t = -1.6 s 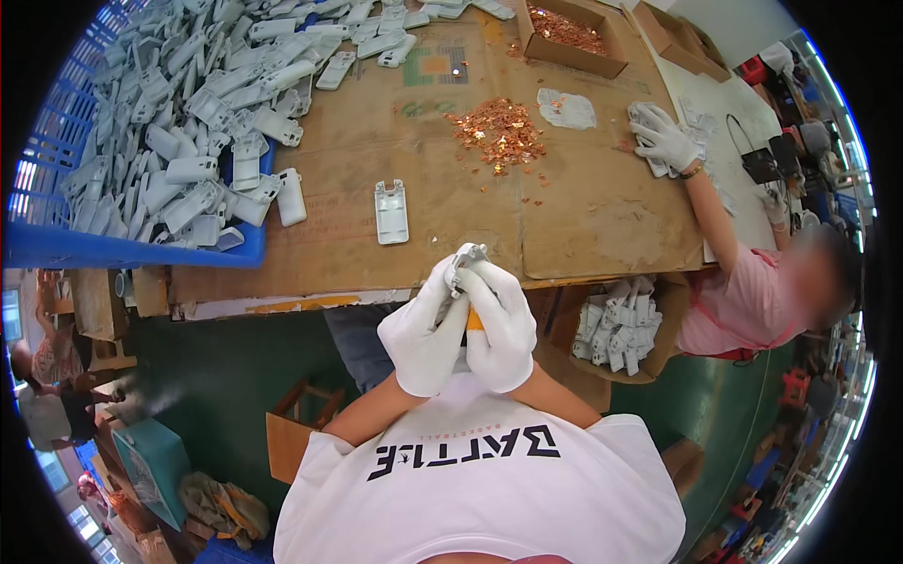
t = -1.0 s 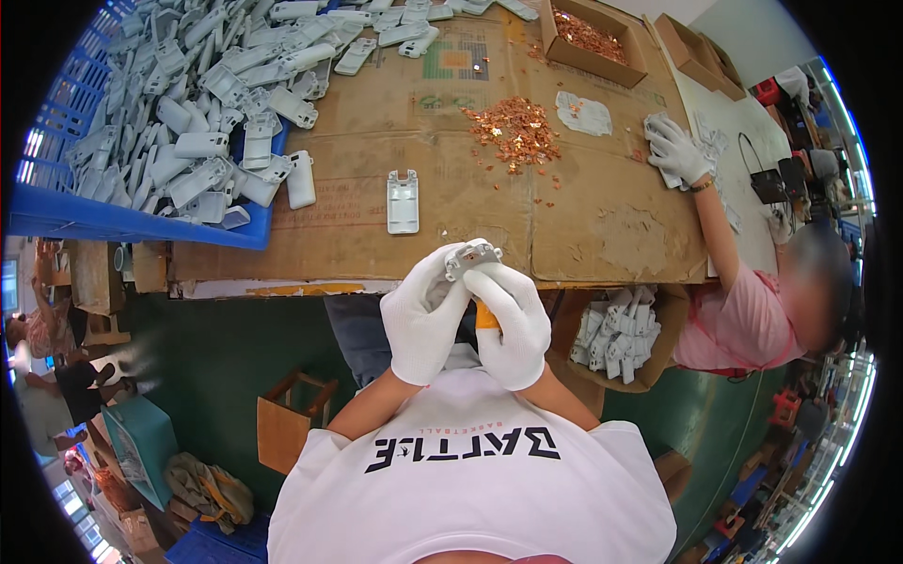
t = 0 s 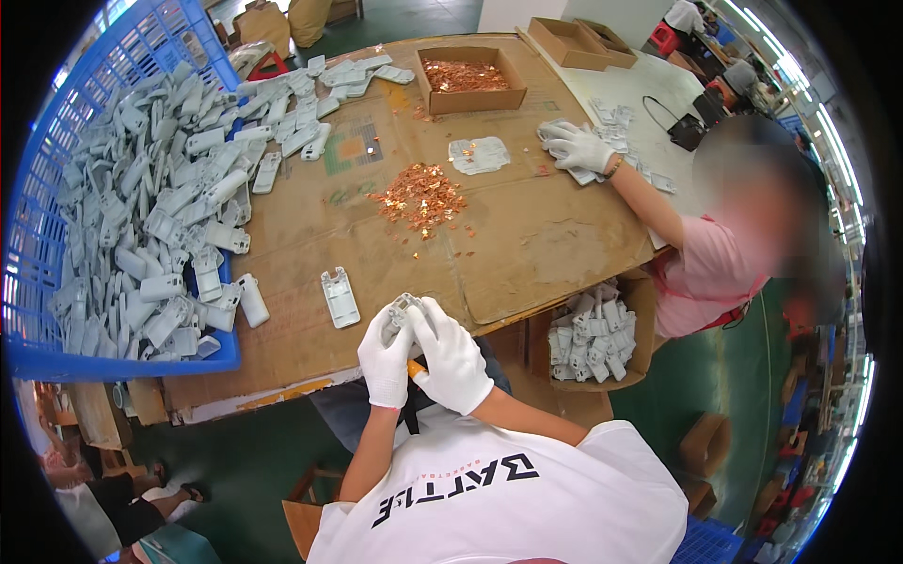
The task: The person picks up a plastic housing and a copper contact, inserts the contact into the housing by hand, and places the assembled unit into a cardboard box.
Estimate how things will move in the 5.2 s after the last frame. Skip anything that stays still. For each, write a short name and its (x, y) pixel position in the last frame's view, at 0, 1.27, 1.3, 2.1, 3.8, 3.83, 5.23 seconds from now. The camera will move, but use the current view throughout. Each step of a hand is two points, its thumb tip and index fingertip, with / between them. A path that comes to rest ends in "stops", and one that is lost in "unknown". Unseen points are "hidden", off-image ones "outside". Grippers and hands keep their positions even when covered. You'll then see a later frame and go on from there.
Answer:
white plastic housing: (401, 316) (512, 188) (533, 174) hidden hidden hidden hidden
white plastic housing: (253, 300) (253, 300) (253, 300) (242, 290) (368, 341) (374, 344) (423, 402)
left hand: (408, 325)/(399, 306) (403, 308)/(399, 307) (394, 309)/(388, 306) (286, 294)/(259, 280) (384, 336)/(369, 308) (386, 343)/(372, 316) (417, 396)/(416, 390)
right hand: (416, 359)/(416, 310) (524, 209)/(510, 188) (538, 188)/(527, 168) (415, 237)/(409, 228) (389, 330)/(380, 328) (391, 334)/(384, 329) (428, 415)/(425, 395)

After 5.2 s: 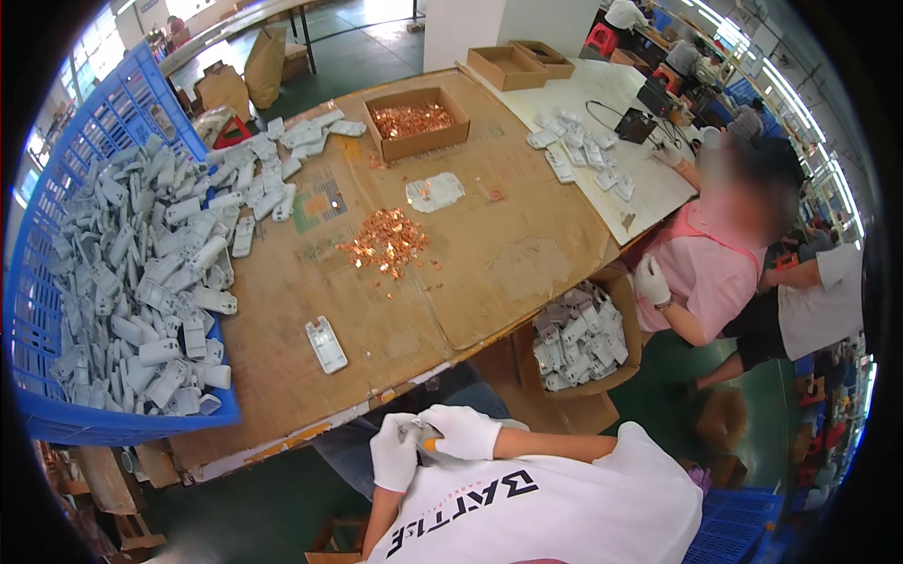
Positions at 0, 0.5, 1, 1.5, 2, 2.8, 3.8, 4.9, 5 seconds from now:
white plastic housing: (420, 433) (410, 388) (410, 369) (407, 372) (409, 387) (403, 381) (536, 161) stops
white plastic housing: hidden hidden hidden hidden hidden hidden hidden (298, 323) (321, 333)
left hand: (415, 429)/(413, 424) (406, 403)/(394, 379) (409, 403)/(385, 367) (406, 407)/(386, 376) (411, 414)/(395, 388) (404, 410)/(373, 374) (231, 351)/(219, 341) (298, 338)/(278, 324) (321, 347)/(302, 325)
right hand: (429, 445)/(422, 427) (417, 404)/(415, 362) (420, 385)/(399, 373) (420, 393)/(394, 381) (420, 399)/(398, 387) (411, 400)/(388, 387) (475, 219)/(460, 209) (389, 313)/(379, 309) (369, 338)/(357, 333)

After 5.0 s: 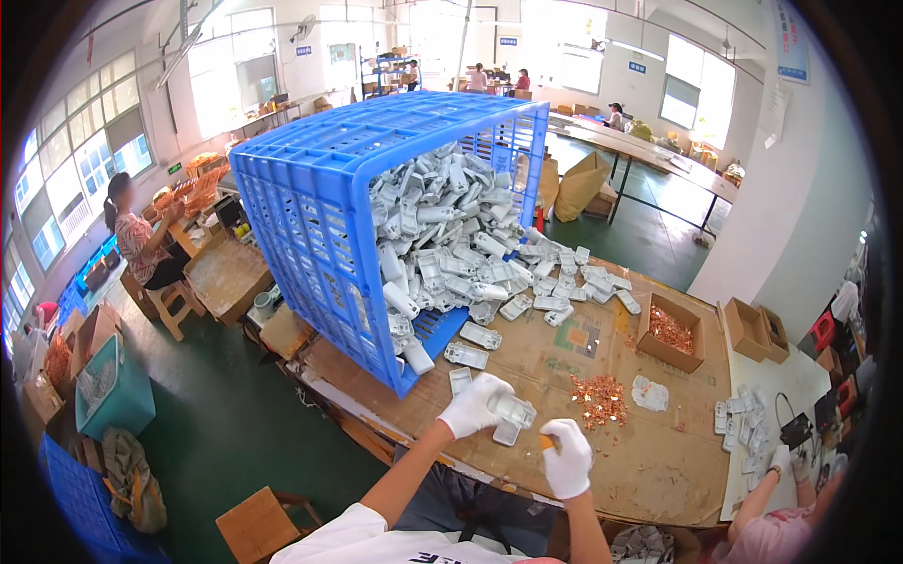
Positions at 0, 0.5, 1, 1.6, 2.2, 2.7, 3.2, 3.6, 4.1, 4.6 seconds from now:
white plastic housing: (514, 410) (522, 425) (537, 446) (534, 467) (509, 533) (501, 540) (621, 444) (728, 411) hidden hidden
white plastic housing: (460, 382) (460, 382) (460, 382) (460, 382) (460, 382) (460, 382) (460, 382) (449, 371) (477, 389) (486, 409)
left hand: (503, 418)/(507, 394) (524, 436)/(525, 414) (529, 452)/(529, 437) (530, 476)/(527, 461) (507, 532)/(510, 525) (506, 525)/(507, 522) (542, 444)/(537, 414) (463, 390)/(455, 380) (465, 405)/(480, 380) (491, 404)/(493, 379)
right hand: (547, 442)/(547, 432) (530, 443)/(530, 434) (537, 462)/(540, 456) (534, 468)/(539, 462) (512, 533)/(510, 532) (503, 533)/(502, 523) (619, 461)/(646, 429) (723, 419)/(728, 414) (621, 412)/(621, 406) (629, 414)/(628, 409)

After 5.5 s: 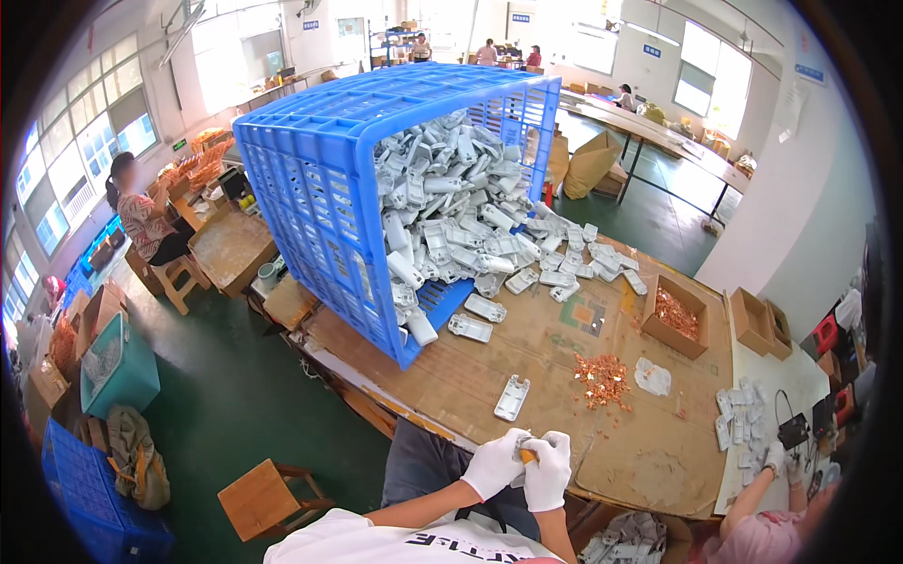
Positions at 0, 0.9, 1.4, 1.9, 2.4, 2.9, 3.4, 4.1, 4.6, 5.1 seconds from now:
white plastic housing: (523, 460) (508, 524) (506, 517) (691, 414) (712, 410) stops
white plastic housing: (470, 327) (470, 327) (470, 327) (470, 327) (493, 360) (493, 374) (489, 382) (531, 437) (530, 463) (509, 509)
left hand: (528, 455)/(524, 438) (508, 513)/(509, 508) (511, 502)/(512, 499) (497, 364)/(498, 335) (488, 368)/(489, 366) (485, 377)/(491, 359) (492, 372)/(498, 350) (532, 444)/(531, 424) (529, 467)/(527, 455) (508, 516)/(507, 501)
right hand: (529, 455)/(529, 448) (512, 516)/(513, 503) (504, 515)/(520, 489) (677, 425)/(704, 410) (619, 408)/(623, 403) (621, 417)/(623, 412) (618, 417)/(620, 410) (537, 444)/(540, 437) (529, 464)/(531, 456) (507, 511)/(510, 500)

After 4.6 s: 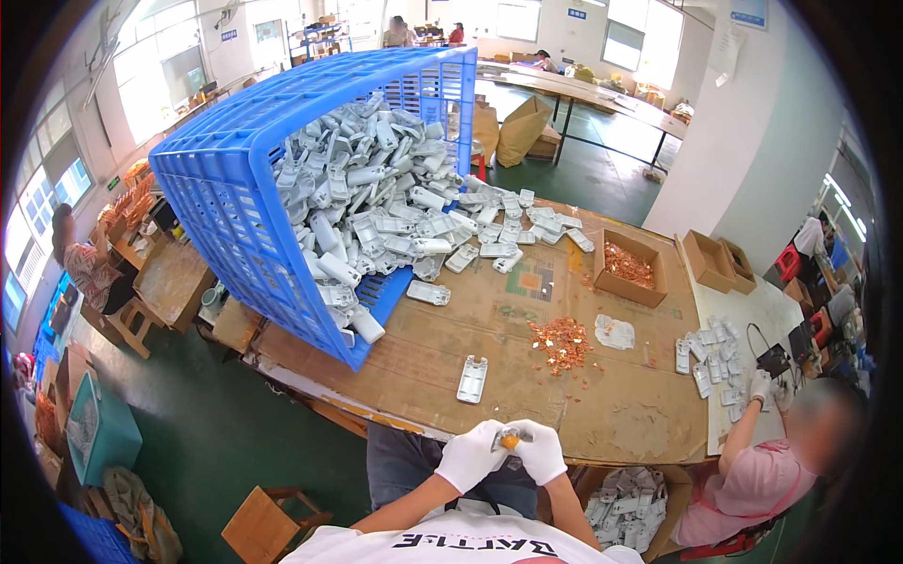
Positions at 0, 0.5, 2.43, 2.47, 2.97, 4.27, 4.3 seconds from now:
white plastic housing: (504, 441) (495, 490) (685, 358) stops
white plastic housing: (365, 324) (365, 324) (360, 308) (356, 308) (355, 305) (484, 377) (485, 384)
left hand: (505, 445)/(500, 433) (497, 497)/(492, 482) (369, 314)/(367, 313) (367, 315)/(365, 315) (370, 308)/(369, 306) (459, 381)/(473, 364) (461, 389)/(474, 370)
right hand: (505, 441)/(505, 432) (494, 491)/(495, 480) (571, 382)/(573, 378) (571, 382)/(572, 378) (576, 370)/(576, 370) (490, 391)/(489, 380) (492, 394)/(491, 385)

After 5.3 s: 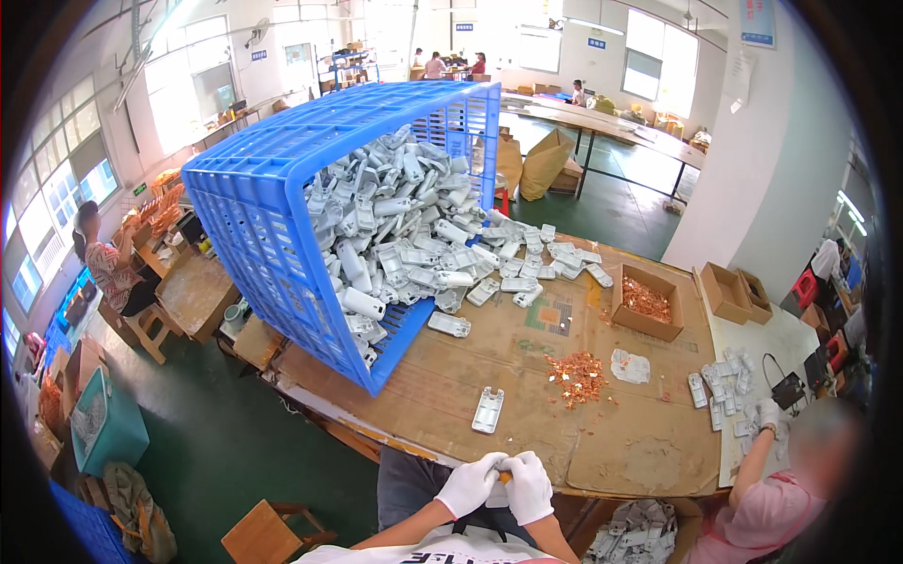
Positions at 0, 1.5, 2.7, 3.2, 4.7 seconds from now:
white plastic housing: (499, 482) (498, 514) (463, 477) (501, 447) (518, 462)
left hand: (497, 473)/(503, 457) (494, 513)/(497, 500) (465, 476)/(462, 470) (501, 456)/(505, 428) (520, 466)/(523, 448)
right hand: (504, 477)/(505, 467) (496, 514)/(498, 504) (467, 500)/(475, 467) (514, 464)/(511, 445) (521, 483)/(519, 461)

